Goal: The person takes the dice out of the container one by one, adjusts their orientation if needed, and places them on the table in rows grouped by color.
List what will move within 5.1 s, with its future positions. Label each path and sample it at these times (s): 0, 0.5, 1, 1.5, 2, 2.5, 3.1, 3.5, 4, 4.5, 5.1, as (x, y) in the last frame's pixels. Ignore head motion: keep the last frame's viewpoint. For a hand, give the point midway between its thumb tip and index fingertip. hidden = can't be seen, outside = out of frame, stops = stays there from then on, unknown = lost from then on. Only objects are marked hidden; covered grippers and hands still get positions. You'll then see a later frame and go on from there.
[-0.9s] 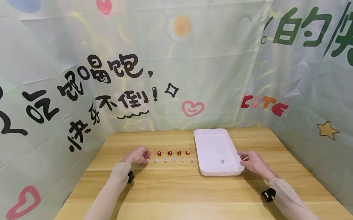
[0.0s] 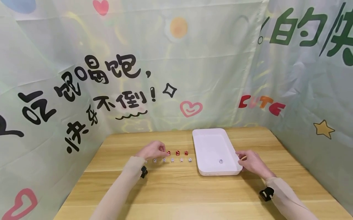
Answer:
small white die: (221, 161) (221, 161) (221, 161) (221, 161) hidden hidden hidden hidden (205, 147) (191, 145) (176, 148)
left hand: (169, 156) (186, 150) (203, 146) (220, 150) (224, 161) (225, 164) (221, 162) (218, 157) (210, 149) (196, 148) (180, 150)

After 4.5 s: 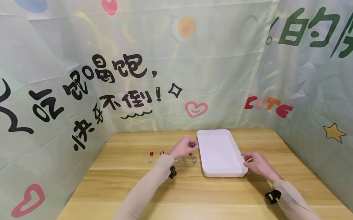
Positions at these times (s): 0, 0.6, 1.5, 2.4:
small white die: (196, 146) (181, 148) (152, 151) (143, 160)
left hand: (201, 149) (185, 150) (157, 154) (145, 163)

